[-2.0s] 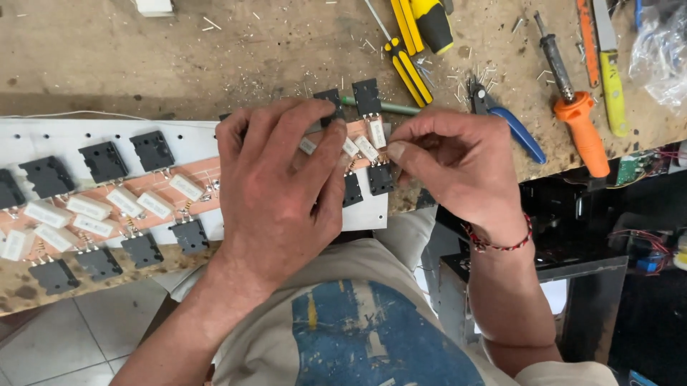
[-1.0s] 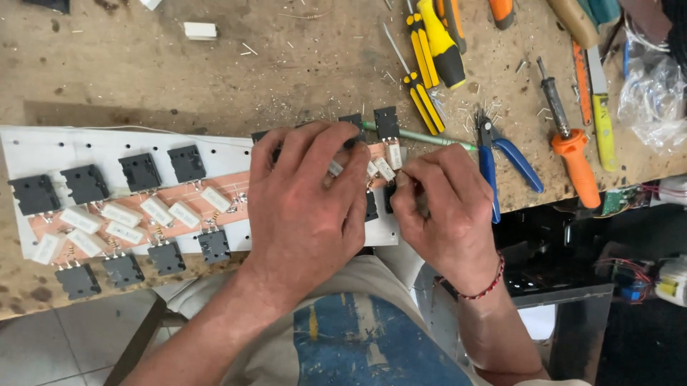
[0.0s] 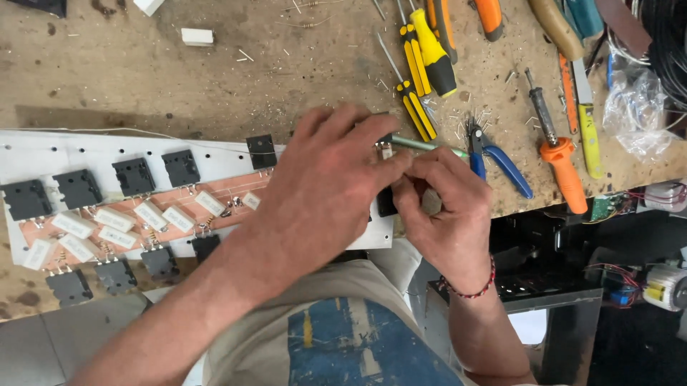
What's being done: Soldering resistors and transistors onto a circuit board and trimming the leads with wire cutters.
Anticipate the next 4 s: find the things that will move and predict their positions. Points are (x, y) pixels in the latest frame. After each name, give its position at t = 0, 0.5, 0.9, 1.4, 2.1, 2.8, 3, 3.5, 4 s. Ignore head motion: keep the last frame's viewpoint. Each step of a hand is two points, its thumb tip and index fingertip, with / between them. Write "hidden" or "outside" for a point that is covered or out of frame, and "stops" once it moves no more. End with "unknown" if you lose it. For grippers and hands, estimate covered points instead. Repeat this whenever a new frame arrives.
circuit board with transistors on metal plate: (209, 205) (209, 206) (205, 205) (205, 205) (206, 205) (216, 203) (220, 200) (241, 194) (224, 196)
left hand: (375, 182)/(406, 155) (381, 159)/(386, 166) (380, 164)/(389, 162) (374, 165)/(392, 162) (381, 158)/(389, 160) (385, 157)/(404, 152) (382, 152)/(406, 156) (390, 201)/(399, 191) (358, 228)/(374, 223)
right hand: (401, 173)/(401, 176) (406, 178)/(400, 183) (410, 182)/(400, 189) (400, 178)/(390, 184) (395, 178)/(395, 182) (409, 177)/(403, 174) (414, 180)/(400, 176) (401, 183)/(400, 172) (410, 204)/(398, 194)

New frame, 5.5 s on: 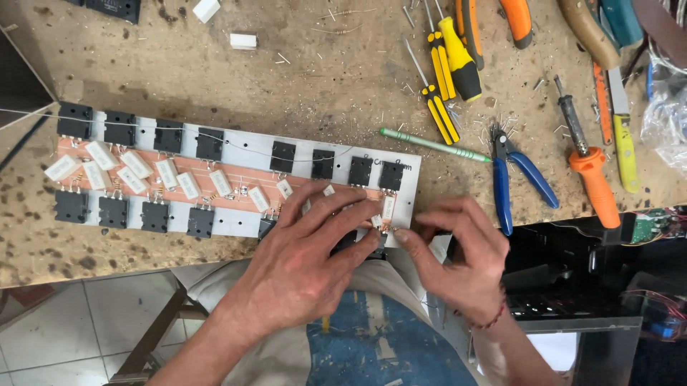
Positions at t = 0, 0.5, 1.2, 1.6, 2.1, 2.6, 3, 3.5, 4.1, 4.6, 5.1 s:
right hand: (397, 230)/(418, 222) (393, 227)/(402, 229) (401, 222)/(399, 226) (401, 219)/(397, 229) (404, 225)/(402, 221) (393, 224)/(398, 215) (393, 228)/(393, 220) (396, 227)/(399, 217) (393, 226)/(393, 222) stops

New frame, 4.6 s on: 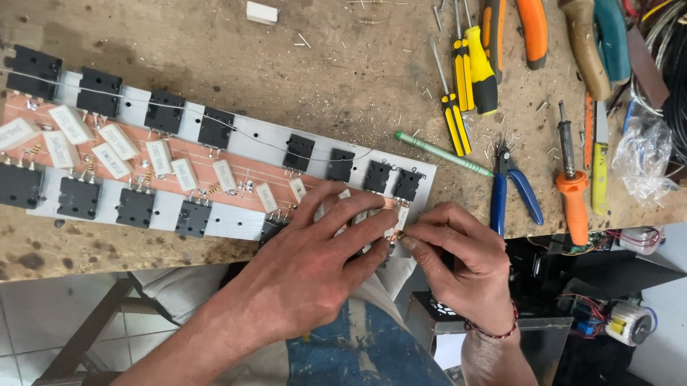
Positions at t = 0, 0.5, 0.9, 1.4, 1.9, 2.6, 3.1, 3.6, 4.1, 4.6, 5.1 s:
left hand: (361, 255)/(381, 243) (362, 258)/(382, 242) (362, 261)/(380, 241) (354, 268)/(379, 239) (354, 268)/(380, 241) (360, 266)/(383, 240) (352, 266)/(381, 245) (359, 256)/(382, 244) (356, 259)/(381, 243) (358, 258)/(376, 245) (352, 261)/(383, 244)

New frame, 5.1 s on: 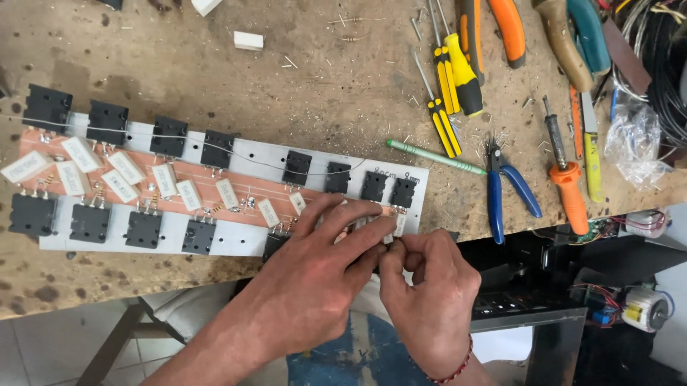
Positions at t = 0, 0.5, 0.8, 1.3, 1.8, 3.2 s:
circuit board with transistors on metal plate: (229, 195) (227, 196) (226, 195) (249, 199) (266, 201) (254, 207)
blue-handled wire cutters: (505, 182) (505, 182) (505, 182) (505, 182) (502, 181) (445, 309)
left hand: (351, 270)/(380, 251) (347, 271)/(372, 249) (353, 266)/(373, 251) (367, 254)/(394, 244) (400, 228)/(434, 210) (405, 242)/(406, 206)
right hand: (402, 242)/(406, 250) (399, 247)/(403, 256) (397, 246)/(401, 257) (422, 253)/(424, 251) (495, 209)/(538, 188) (443, 328)/(464, 301)

